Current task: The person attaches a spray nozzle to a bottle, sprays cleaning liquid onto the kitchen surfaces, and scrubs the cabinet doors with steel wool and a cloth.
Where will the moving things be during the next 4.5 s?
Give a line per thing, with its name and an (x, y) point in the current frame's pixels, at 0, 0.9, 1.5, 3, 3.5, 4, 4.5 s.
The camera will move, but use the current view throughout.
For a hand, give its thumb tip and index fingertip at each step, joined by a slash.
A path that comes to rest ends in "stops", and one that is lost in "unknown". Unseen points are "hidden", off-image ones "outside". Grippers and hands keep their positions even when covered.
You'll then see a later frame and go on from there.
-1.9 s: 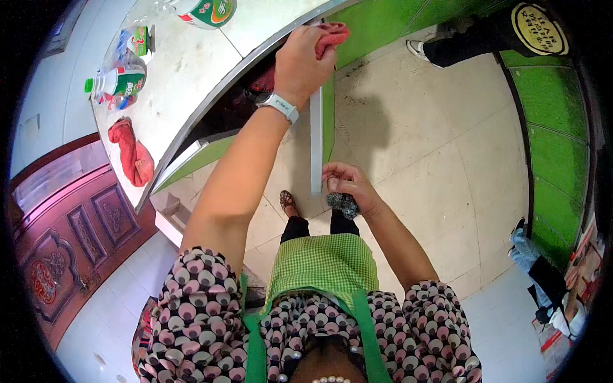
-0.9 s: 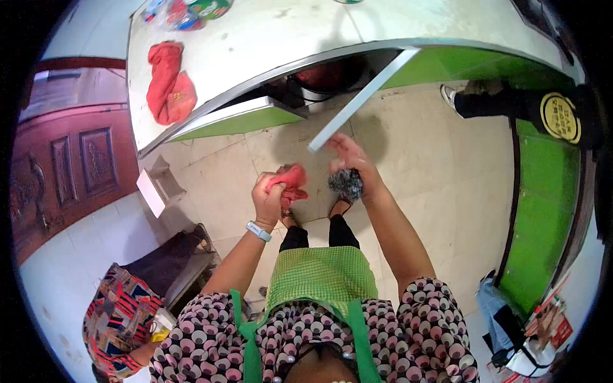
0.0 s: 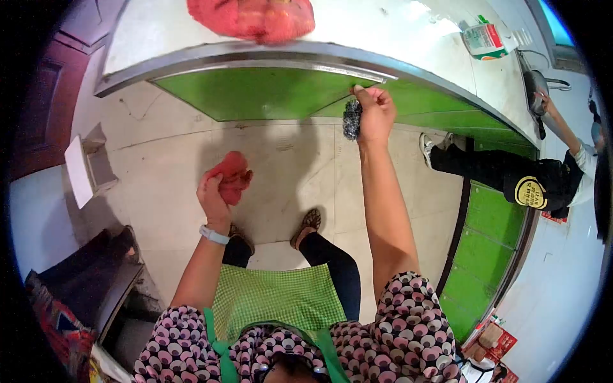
small red cleaning cloth: (233, 177) (242, 152) (205, 147) (219, 149) (216, 154) (220, 152) (227, 155)
steel wool scrubber: (352, 119) (318, 116) (285, 71) (153, 62) (395, 73) (289, 50) (290, 58)
green cabinet door with dark floral marks: (268, 91) (260, 75) stops
left hand: (218, 174)/(222, 168) (228, 145)/(239, 136) (189, 147)/(197, 132) (201, 146)/(209, 134) (198, 150)/(206, 139) (202, 149)/(210, 137) (204, 157)/(211, 139)
right hand: (356, 86)/(361, 92) (331, 108)/(320, 104) (290, 86)/(279, 91) (171, 81)/(146, 79) (398, 86)/(387, 69) (294, 67)/(276, 59) (296, 69)/(279, 57)

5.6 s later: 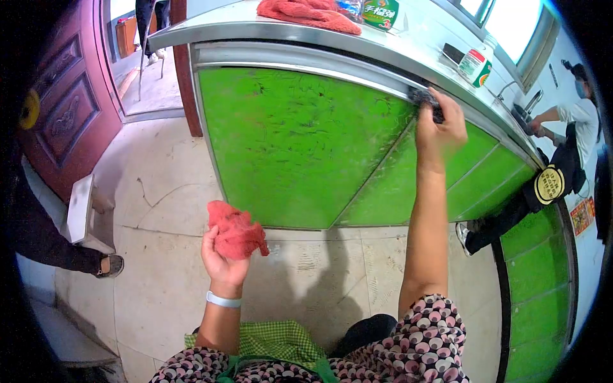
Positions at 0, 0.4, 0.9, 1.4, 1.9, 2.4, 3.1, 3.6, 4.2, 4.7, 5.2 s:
small red cleaning cloth: (237, 233) (238, 230) (239, 230) (231, 232) (219, 226) (208, 227) (210, 226) (215, 226) (217, 220) stops
steel wool scrubber: (427, 102) (269, 60) (416, 95) (438, 120) (245, 55) (309, 65) (257, 65) (194, 66) (271, 56) (178, 64) (247, 58)
left hand: (214, 224)/(225, 209) (215, 223)/(227, 208) (215, 222)/(227, 206) (208, 225)/(221, 210) (196, 221)/(210, 204) (188, 224)/(201, 205) (191, 223)/(202, 206) (192, 221)/(206, 205) (196, 215)/(210, 201) stops
right hand: (427, 102)/(431, 87) (288, 65)/(277, 54) (426, 102)/(420, 86) (441, 118)/(448, 103) (255, 68)/(240, 53) (319, 73)/(306, 56) (277, 68)/(263, 61) (208, 70)/(195, 56) (290, 60)/(276, 46) (186, 67)/(182, 60) (268, 62)/(252, 52)

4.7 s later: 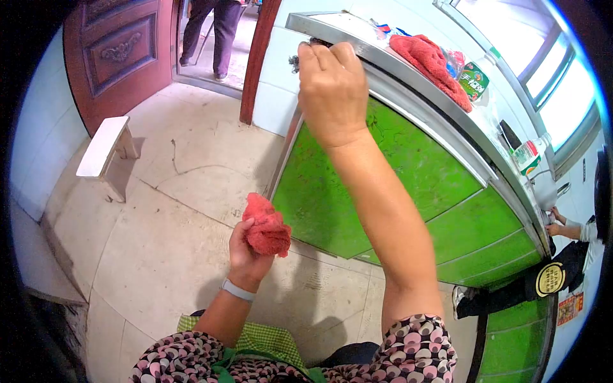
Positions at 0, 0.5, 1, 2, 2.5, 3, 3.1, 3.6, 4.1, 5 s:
small red cleaning cloth: (266, 228) (264, 224) (260, 225) (263, 235) (265, 239) (255, 232) (252, 231) (240, 228) (244, 229) (304, 244)
steel wool scrubber: (301, 59) (377, 93) (229, 66) (405, 117) (435, 145) (425, 92) (386, 65) (350, 40) (294, 18) (528, 220)
left hand: (251, 218)/(266, 207) (248, 213)/(261, 203) (242, 214)/(257, 201) (243, 222)/(261, 214) (245, 226)/(265, 215) (237, 218)/(251, 207) (235, 217)/(247, 207) (221, 215)/(237, 203) (222, 216)/(240, 205) (288, 229)/(298, 220)
right hand: (307, 67)/(307, 58) (394, 108)/(387, 92) (241, 84)/(235, 75) (415, 132)/(412, 116) (442, 158)/(443, 140) (439, 107)/(433, 84) (402, 80)/(393, 59) (371, 61)/(353, 42) (303, 34)/(303, 34) (527, 225)/(534, 217)

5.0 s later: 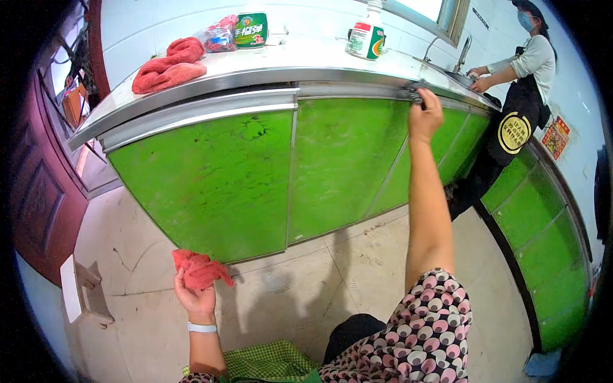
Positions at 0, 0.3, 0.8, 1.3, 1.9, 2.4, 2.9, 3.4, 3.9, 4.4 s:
small red cleaning cloth: (201, 270) (203, 268) (208, 271) (216, 272) (224, 269) (234, 268) (233, 268) (239, 265) (220, 259) (194, 234)
steel wool scrubber: (416, 94) (429, 105) (314, 95) (407, 97) (405, 100) (348, 99) (373, 99) (336, 99) (301, 114) (302, 126)
left hand: (180, 267)/(184, 254) (182, 265)/(187, 253) (189, 267)/(194, 256) (196, 267)/(201, 255) (207, 264)/(212, 253) (215, 263)/(221, 251) (217, 262)/(223, 252) (216, 261)/(224, 252) (208, 254)/(213, 245) (174, 229)/(181, 220)
right hand: (420, 98)/(420, 86) (426, 103)/(430, 101) (323, 103)/(323, 87) (411, 105)/(413, 95) (407, 108)/(407, 95) (356, 110)/(349, 91) (379, 109)/(378, 90) (331, 108)/(317, 89) (306, 117)/(297, 97) (306, 123)/(296, 109)

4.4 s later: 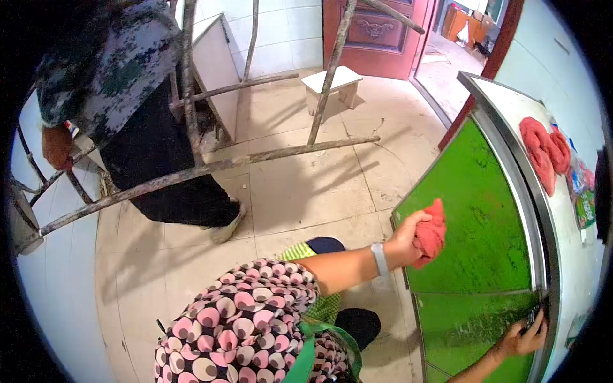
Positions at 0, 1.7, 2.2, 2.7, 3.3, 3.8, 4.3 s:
small red cleaning cloth: (430, 234) (327, 189) (247, 276) (271, 242) (293, 251) (293, 257) (280, 245)
steel wool scrubber: (533, 317) (499, 268) (516, 368) (525, 241) (530, 339) (527, 265) (524, 246)
left hand: (430, 212)/(439, 215) (306, 169)/(321, 170) (226, 252)/(244, 247) (257, 227)/(271, 225) (276, 235)/(293, 236) (279, 240)/(293, 239) (263, 230)/(276, 229)
right hand: (535, 320)/(547, 306) (502, 258)/(517, 257) (517, 366)/(532, 356) (530, 244)/(529, 233) (529, 335)/(534, 325) (533, 267)/(533, 259) (529, 256)/(525, 247)

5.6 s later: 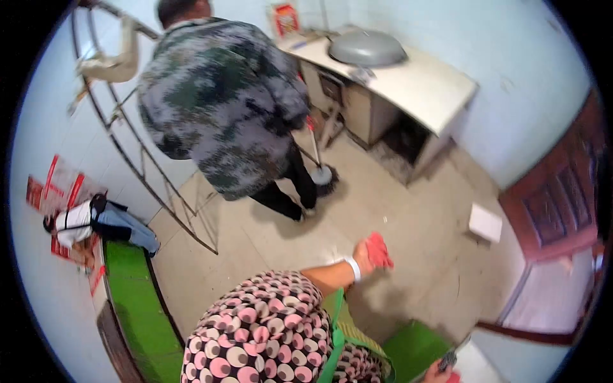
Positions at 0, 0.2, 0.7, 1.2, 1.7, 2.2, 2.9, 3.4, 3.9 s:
small red cleaning cloth: (378, 251) (385, 247) (392, 230) (400, 213) (403, 218) (429, 211) (433, 222) (427, 226) (421, 229)
steel wool scrubber: (447, 361) (459, 345) (455, 347) (452, 350) (448, 352) (439, 379) hidden hidden (420, 381)
right hand: (449, 361)/(453, 355) (458, 348)/(460, 344) unknown

